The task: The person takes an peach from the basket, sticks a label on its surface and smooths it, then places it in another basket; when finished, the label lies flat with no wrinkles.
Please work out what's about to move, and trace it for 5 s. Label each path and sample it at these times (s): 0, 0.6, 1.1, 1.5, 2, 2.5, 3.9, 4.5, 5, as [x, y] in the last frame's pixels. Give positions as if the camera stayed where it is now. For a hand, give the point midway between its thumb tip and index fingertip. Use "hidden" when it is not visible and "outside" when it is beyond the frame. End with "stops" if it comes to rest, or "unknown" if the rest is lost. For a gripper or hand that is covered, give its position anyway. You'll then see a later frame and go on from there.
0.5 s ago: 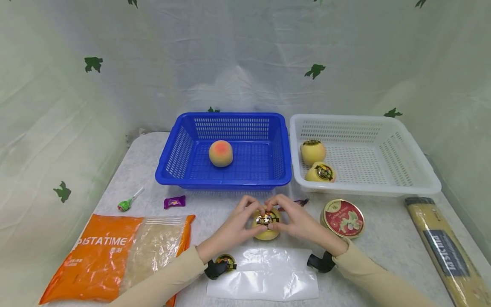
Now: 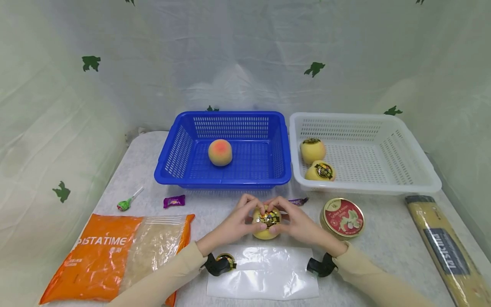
left hand: [258, 220] [257, 217] [258, 214] [258, 213] [262, 220] [264, 222] [258, 215] [261, 216] [270, 216]
right hand: [263, 221] [264, 211] [264, 206] [266, 211] [264, 212] [265, 213] [265, 213] [267, 213] [344, 191]

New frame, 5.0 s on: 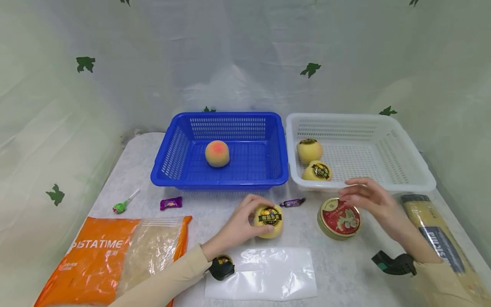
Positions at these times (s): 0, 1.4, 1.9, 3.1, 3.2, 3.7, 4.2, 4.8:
yellow peach: [268, 222] [348, 162] [349, 172] stops
yellow peach with red blush: [217, 154] [217, 154] [217, 154] [217, 154] [217, 154] [217, 154] [217, 154] [229, 152]
black and gold label: [269, 217] [352, 156] [351, 166] hidden hidden [351, 167] stops
left hand: [268, 217] [349, 156] [338, 165] [210, 181] [207, 177] stops
right hand: [341, 191] [380, 185] [379, 186] [308, 142] [287, 136] [220, 133] [202, 148] [218, 150]

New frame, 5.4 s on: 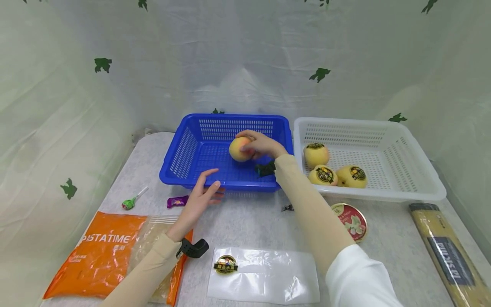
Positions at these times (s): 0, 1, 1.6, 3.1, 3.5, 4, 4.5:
yellow peach with red blush: [241, 149] [268, 200] [272, 222] stops
black and gold label: [226, 264] [226, 264] [226, 264] [231, 256] [231, 259] [269, 225] [271, 217]
left hand: [211, 175] [212, 175] [211, 175] [228, 257] [228, 255] [235, 241] [262, 216]
right hand: [231, 143] [259, 197] [261, 221] [235, 267] [233, 266] [266, 222] [270, 213]

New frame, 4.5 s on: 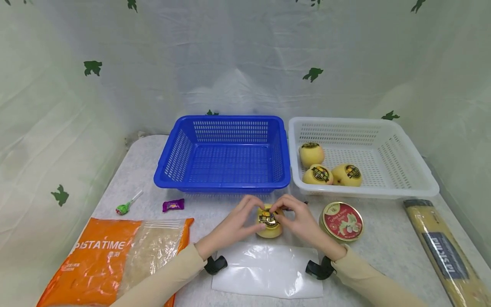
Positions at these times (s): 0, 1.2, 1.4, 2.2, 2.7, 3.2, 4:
right hand: [267, 214] [268, 212] [268, 209] [263, 204] [267, 204] [270, 210] [269, 214]

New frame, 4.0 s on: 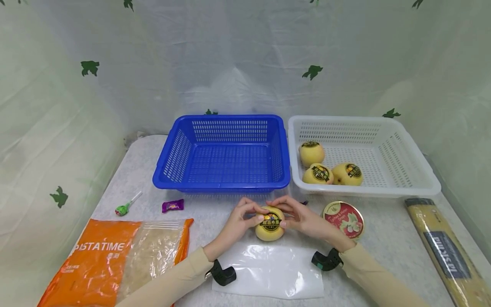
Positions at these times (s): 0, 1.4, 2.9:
yellow peach with red blush: [269, 224] [268, 225] [333, 155]
black and gold label: [271, 222] [270, 223] [334, 150]
left hand: [258, 215] [258, 218] [338, 151]
right hand: [269, 214] [269, 210] [388, 189]

